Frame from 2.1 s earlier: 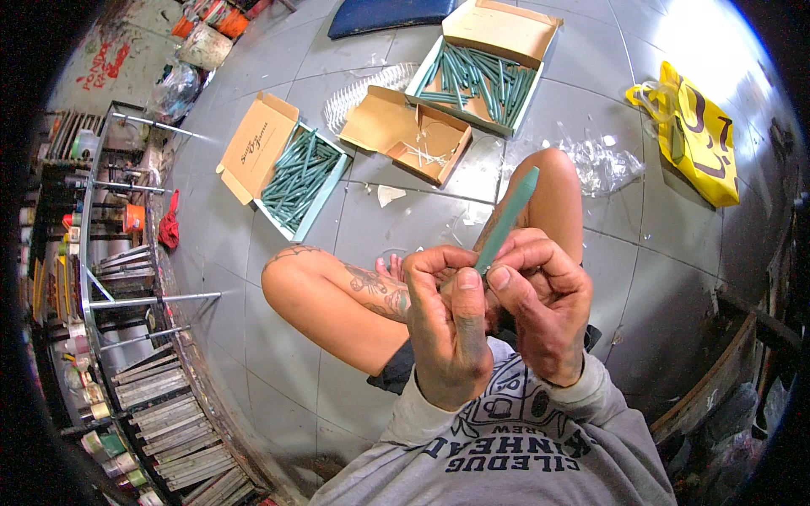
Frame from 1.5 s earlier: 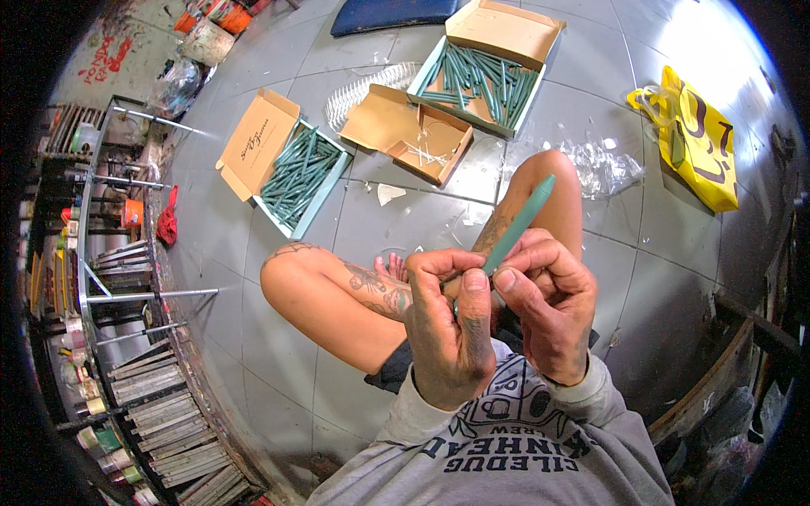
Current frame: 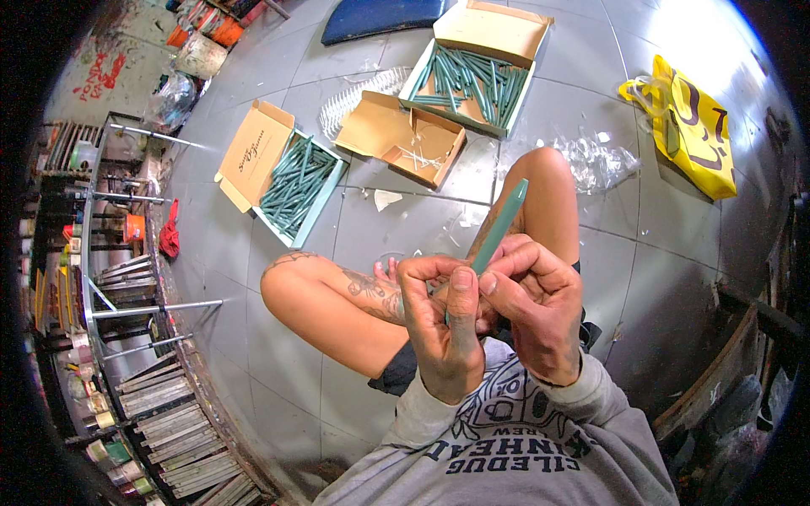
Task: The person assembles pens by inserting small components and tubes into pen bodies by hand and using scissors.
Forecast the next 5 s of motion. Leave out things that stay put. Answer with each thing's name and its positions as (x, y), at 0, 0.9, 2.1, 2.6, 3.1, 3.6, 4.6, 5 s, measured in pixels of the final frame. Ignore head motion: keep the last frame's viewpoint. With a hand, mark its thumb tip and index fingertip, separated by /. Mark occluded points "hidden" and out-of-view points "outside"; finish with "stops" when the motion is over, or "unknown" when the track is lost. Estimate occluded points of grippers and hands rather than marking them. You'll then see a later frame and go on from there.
green pen barrel: (495, 238) (483, 233) (458, 225) (448, 228) (467, 230) (473, 231) stops
small metal pen component: hidden hidden (481, 265) (479, 262) (466, 271) (460, 275) hidden hidden
left hand: (468, 272)/(457, 267) (447, 273)/(434, 266) (439, 277)/(426, 259) (435, 270)/(417, 249) (435, 276)/(431, 253) (441, 284)/(428, 259) (441, 273)/(431, 262) (440, 277)/(429, 266)
right hand: (491, 284)/(494, 274) (487, 291)/(499, 270) (505, 268)/(485, 278) (506, 261)/(481, 286) (492, 276)/(476, 268) (484, 275)/(470, 273) (481, 276)/(471, 271) (475, 279)/(469, 272)

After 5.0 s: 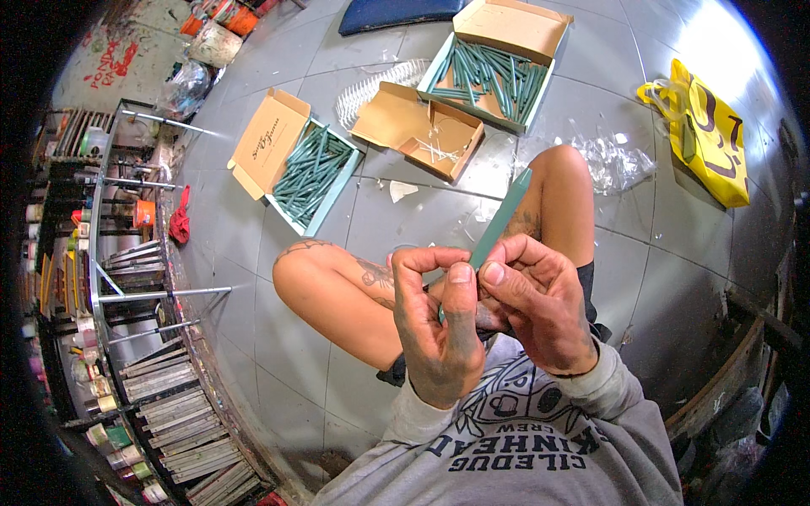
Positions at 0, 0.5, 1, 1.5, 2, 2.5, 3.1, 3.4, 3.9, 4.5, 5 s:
green pen barrel: (495, 229) (506, 236) (495, 225) (504, 242) (508, 249) (507, 249) (497, 236) (481, 224) (439, 254) (459, 245) (420, 234)
left hand: (462, 269)/(450, 258) (472, 284)/(457, 260) (461, 269)/(453, 256) (475, 281)/(462, 260) (478, 287)/(481, 269) (475, 286)/(464, 270) (464, 280)/(461, 264) (452, 270)/(446, 246) (463, 289)/(456, 274) (447, 282)/(457, 270) (443, 280)/(442, 264)
right hand: (497, 273)/(491, 266) (505, 280)/(500, 262) (511, 277)/(503, 243) (495, 281)/(496, 256) (490, 288)/(503, 263) (494, 289)/(501, 264) (500, 289)/(501, 276) (490, 287)/(491, 275) (488, 285)/(489, 272) (474, 297)/(477, 278) (482, 278)/(488, 268)

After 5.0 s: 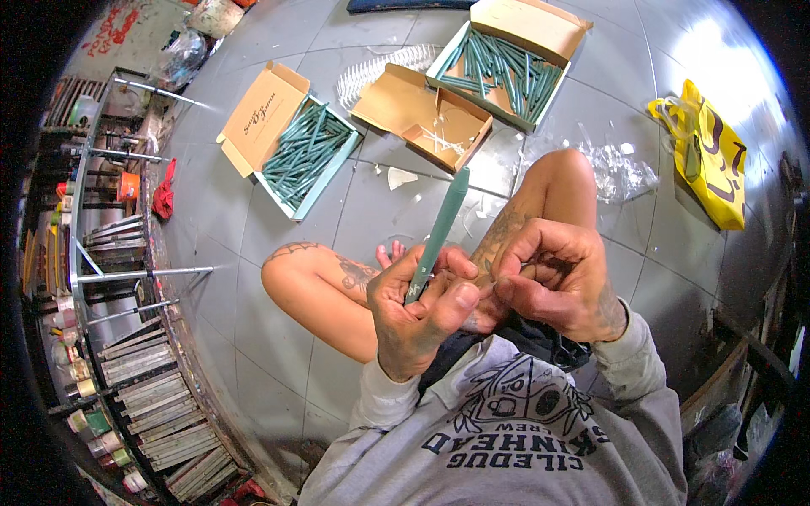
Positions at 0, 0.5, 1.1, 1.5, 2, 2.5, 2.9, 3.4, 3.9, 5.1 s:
green pen barrel: (439, 234) (462, 256) (481, 244) (490, 262) (503, 247) (482, 286) (458, 300) (319, 254) (369, 241) (392, 278)
black-handled scissors: (539, 299) (539, 299) (539, 299) (539, 299) (539, 299) (539, 299) (539, 299) (560, 310) (552, 342) (518, 329)
small metal pen component: hidden hidden (499, 297) hidden hidden hidden (478, 323) hidden hidden hidden
left hand: (464, 289)/(458, 268) (477, 288)/(466, 271) (489, 281)/(476, 265) (491, 292)/(487, 270) (502, 283)/(500, 261) (499, 319)/(498, 309) (470, 325)/(474, 325) (359, 272)/(354, 262) (414, 289)/(407, 274) (435, 302)/(436, 298)
right hand: (505, 288)/(511, 278) (506, 293)/(513, 280) (507, 299)/(515, 278) (512, 299)/(529, 239) (491, 298)/(517, 260) (531, 338)/(538, 342) (501, 351)/(505, 348) (562, 327)/(576, 312) (563, 359)/(573, 345) (525, 230)/(528, 215)

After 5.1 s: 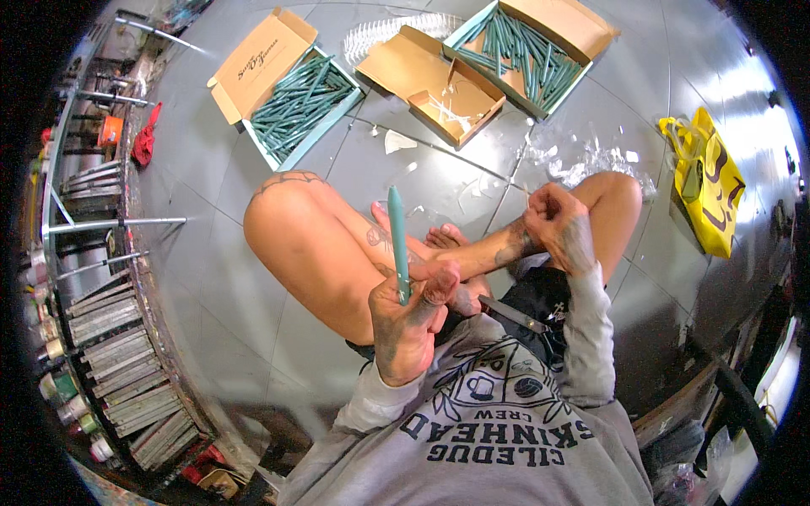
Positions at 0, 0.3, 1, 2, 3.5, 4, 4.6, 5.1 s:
green pen barrel: (399, 244) (416, 232) (420, 275) (402, 313) (421, 335) (431, 321) (473, 299) (498, 292)
thin wooden stick: (520, 190) (634, 271) (670, 360) (651, 373) (615, 357) (663, 362) (699, 287) (681, 320)
small metal pen component: hidden hidden hidden (485, 291) hidden hidden hidden (525, 313)
left hand: (445, 277)/(443, 272) (474, 262)/(474, 256) (490, 299)/(484, 280) (478, 307)/(472, 299) (476, 306)/(466, 300) (489, 304)/(478, 303) (501, 310)/(498, 297) (517, 315)/(511, 304)
right hand: (530, 216)/(535, 201) (539, 282)/(538, 259) (550, 317)/(555, 296) (543, 328)/(539, 315) (516, 332)/(528, 316) (528, 321)/(543, 291) (542, 296)/(535, 274) (544, 295)/(535, 294)

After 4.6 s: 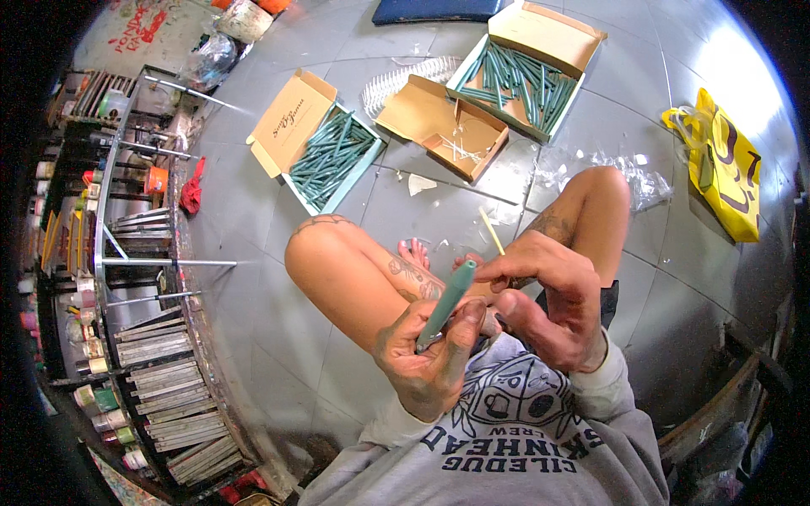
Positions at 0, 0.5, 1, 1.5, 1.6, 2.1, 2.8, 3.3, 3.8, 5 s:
green pen barrel: (447, 304) (467, 296) (472, 299) (464, 297) (464, 295) (473, 339) (466, 306) (465, 307) (437, 286) (430, 294)
thin wooden stick: (494, 235) (496, 264) (487, 264) (477, 272) (477, 271) (505, 258) (488, 252) (486, 250) (476, 251) (480, 262)
small metal pen component: hidden (494, 312) (489, 314) (483, 315) (483, 315) (485, 295) hidden hidden (466, 297) hidden
left hand: (471, 311)/(470, 302) (484, 313)/(483, 306) (483, 313)/(477, 310) (475, 317)/(473, 315) (474, 317)/(471, 313) (474, 325)/(458, 313) (469, 316)/(446, 293) (466, 309)/(447, 285) (450, 301)/(444, 283) (446, 307)/(439, 293)
right hand: (506, 296)/(494, 277) (508, 295)/(503, 296) (509, 298)/(501, 300) (501, 308)/(496, 307) (501, 309)/(494, 307) (501, 300)/(500, 289) (483, 305)/(482, 292) (479, 304)/(481, 291) (485, 297)/(476, 289) (477, 307)/(476, 298)

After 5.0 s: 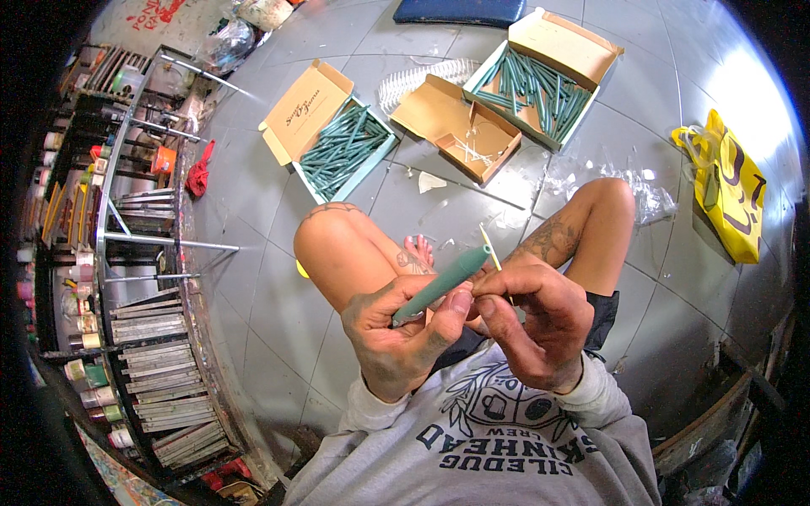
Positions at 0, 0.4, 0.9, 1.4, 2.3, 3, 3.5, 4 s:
green pen barrel: (442, 285) (431, 275) (446, 292) (411, 273) (436, 284) (430, 262) (410, 255) (417, 252)
thin wooden stick: (494, 256) (487, 261) (486, 252) (487, 261) (482, 263) (526, 249) (520, 247) (497, 238)
small metal pen component: hidden hidden hidden (468, 305) (495, 301) (489, 294) (485, 289) hidden
left hand: (457, 298)/(451, 284) (461, 298)/(460, 291) (457, 305)/(450, 287) (454, 297)/(452, 283) (483, 305)/(481, 287) (465, 290)/(472, 289) (466, 291)/(479, 287) (469, 288)/(468, 268)
right hand: (487, 300)/(488, 290) (490, 304)/(481, 292) (488, 303)/(486, 292) (483, 307)/(483, 296) (513, 296)/(500, 287) (493, 298)/(509, 282) (481, 304)/(498, 281) (491, 301)/(496, 279)

